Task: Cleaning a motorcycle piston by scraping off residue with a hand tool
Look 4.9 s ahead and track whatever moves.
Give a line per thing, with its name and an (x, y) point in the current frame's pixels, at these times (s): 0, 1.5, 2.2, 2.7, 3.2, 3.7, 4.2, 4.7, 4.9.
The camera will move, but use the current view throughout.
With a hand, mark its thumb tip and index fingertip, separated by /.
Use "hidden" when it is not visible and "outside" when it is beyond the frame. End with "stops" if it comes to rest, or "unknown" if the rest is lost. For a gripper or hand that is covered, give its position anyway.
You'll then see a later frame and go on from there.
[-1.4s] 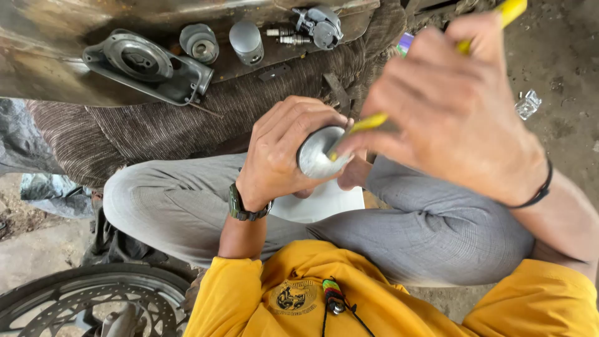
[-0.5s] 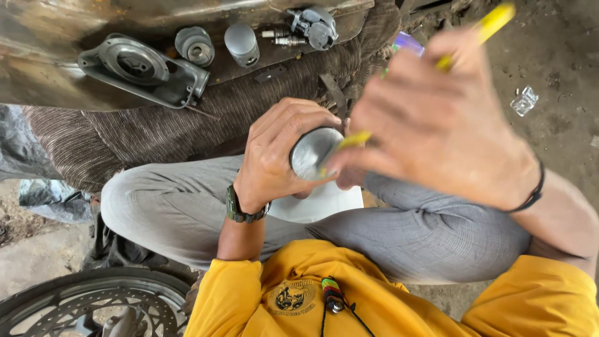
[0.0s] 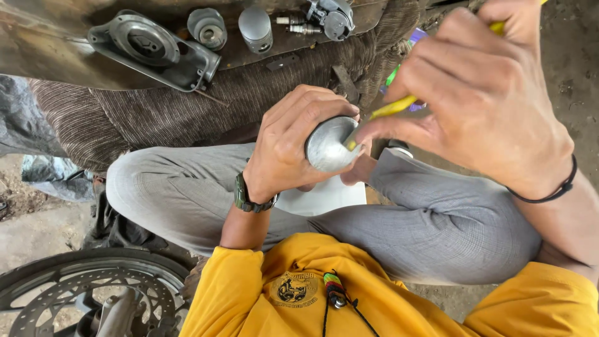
silver piston with shiny crown: (332, 144) (324, 140) (326, 134) (320, 131) (323, 139) (328, 148) (331, 149) (335, 149) (342, 154)
long yellow scraper blade: (447, 69) (456, 70) (430, 94) (447, 73) (452, 60) (447, 60) (433, 90) (434, 95) (459, 63)
left hand: (358, 148)/(351, 111) (350, 154)/(342, 107) (352, 145)/(342, 103) (353, 149)/(337, 99) (358, 156)/(345, 112) (357, 167)/(350, 124) (361, 167)/(353, 121) (362, 168)/(355, 121) (364, 163)/(358, 125)
right hand: (346, 129)/(410, 108) (341, 138)/(403, 107) (324, 166)/(389, 132) (335, 147)/(394, 113) (346, 130)/(411, 105) (347, 134)/(408, 105) (335, 159)/(392, 134) (332, 164)/(391, 135) (348, 124)/(420, 106)

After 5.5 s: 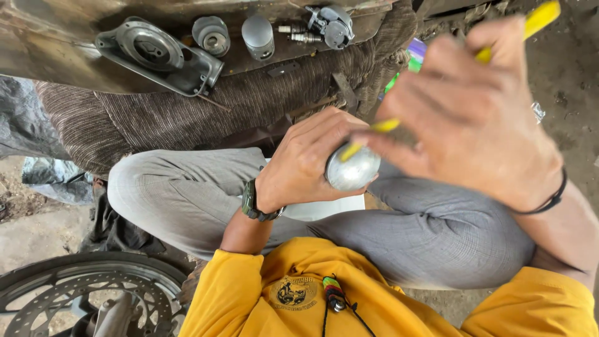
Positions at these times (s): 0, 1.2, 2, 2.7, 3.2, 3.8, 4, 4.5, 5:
silver piston with shiny crown: (353, 165) (354, 168) (351, 170) (344, 158) (340, 154) (340, 155) (341, 155) (338, 153) (339, 150)
long yellow scraper blade: (449, 82) (442, 87) (430, 100) (447, 76) (434, 102) (436, 105) (474, 70) (430, 101) (455, 75)
left hand: (369, 173)/(366, 136) (365, 173)/(363, 140) (367, 175)/(365, 134) (368, 167)/(361, 124) (364, 172)/(357, 125) (364, 171)/(358, 125) (369, 167)/(361, 124) (360, 166)/(356, 123) (363, 163)/(356, 120)
right hand: (351, 123)/(395, 121) (342, 107)/(398, 125) (336, 119)/(386, 143) (361, 93)/(410, 117) (340, 124)/(394, 147) (350, 118)/(400, 145) (382, 80)/(424, 109) (351, 115)/(396, 141) (369, 82)/(412, 115)

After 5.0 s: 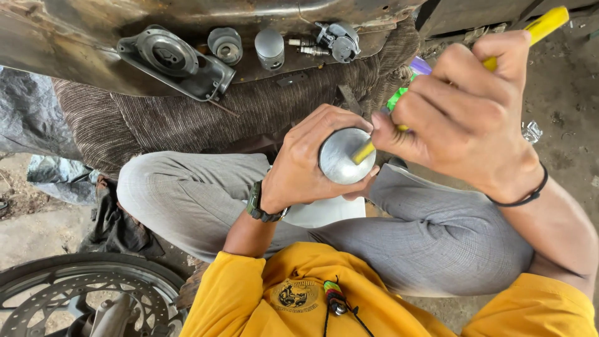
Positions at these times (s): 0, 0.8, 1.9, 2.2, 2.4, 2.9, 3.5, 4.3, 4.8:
long yellow scraper blade: (460, 87) (436, 119) (448, 98) (443, 107) (440, 114) (461, 91) (441, 109) (457, 93) (444, 106)
right hand: (378, 92)/(418, 124) (355, 130)/(395, 153) (357, 119)/(413, 141) (353, 125)/(404, 153) (352, 129)/(401, 157) (362, 112)/(425, 139) (351, 124)/(401, 151) (367, 107)/(419, 139) (355, 124)/(404, 145)

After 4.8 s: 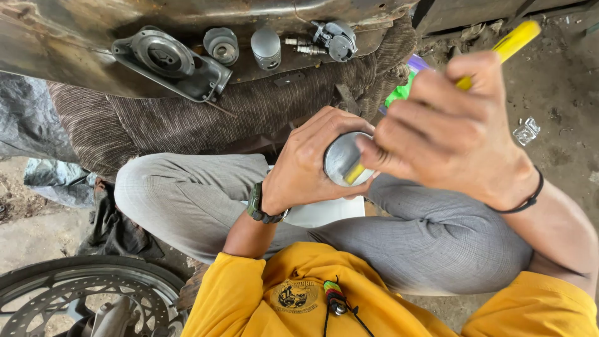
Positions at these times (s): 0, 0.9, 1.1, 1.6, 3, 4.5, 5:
long yellow scraper blade: (442, 104) (433, 112) (453, 91) (442, 105) (449, 89) (439, 99) (443, 95)
right hand: (353, 123)/(402, 143) (351, 123)/(394, 147) (362, 102)/(418, 133) (354, 118)/(399, 142) (367, 94)/(411, 125) (359, 108)/(404, 135) (362, 106)/(407, 129)

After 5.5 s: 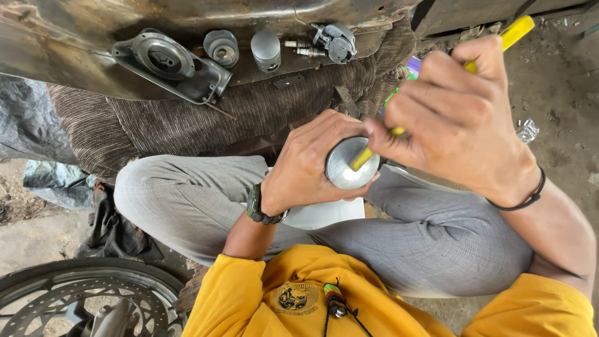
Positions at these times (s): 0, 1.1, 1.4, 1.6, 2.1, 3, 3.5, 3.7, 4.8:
long yellow scraper blade: (442, 94) (433, 101) (431, 103) (425, 110) (420, 117) (451, 90) (434, 109) (456, 82) (423, 114)
right hand: (369, 98)/(414, 131) (365, 109)/(408, 134) (364, 114)/(404, 133) (358, 124)/(397, 139) (352, 131)/(395, 148) (379, 96)/(416, 125) (357, 121)/(395, 140) (376, 95)/(414, 126) (347, 126)/(384, 147)

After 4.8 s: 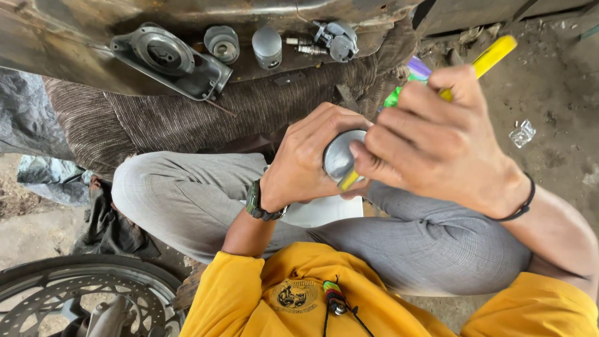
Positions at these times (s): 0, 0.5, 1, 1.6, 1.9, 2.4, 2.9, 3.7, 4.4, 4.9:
long yellow scraper blade: (428, 114) (451, 92) (442, 97) (444, 101) (440, 109) (417, 139) (426, 153) (436, 140) (436, 163) (435, 166)
left hand: (366, 171)/(366, 128) (371, 170)/(367, 128) (371, 171)/(366, 128) (375, 171)/(368, 132) (370, 173)/(365, 130) (362, 167)/(358, 124) (366, 172)/(364, 126) (369, 169)/(361, 126) (379, 170)/(373, 128) (372, 176)/(373, 134)
right hand: (351, 125)/(387, 146) (372, 97)/(411, 130) (361, 106)/(403, 126) (359, 111)/(395, 131) (358, 110)/(406, 129) (364, 171)/(372, 145) (367, 169)/(383, 156) (367, 141)/(390, 144) (380, 156)/(389, 161) (381, 162)/(386, 164)

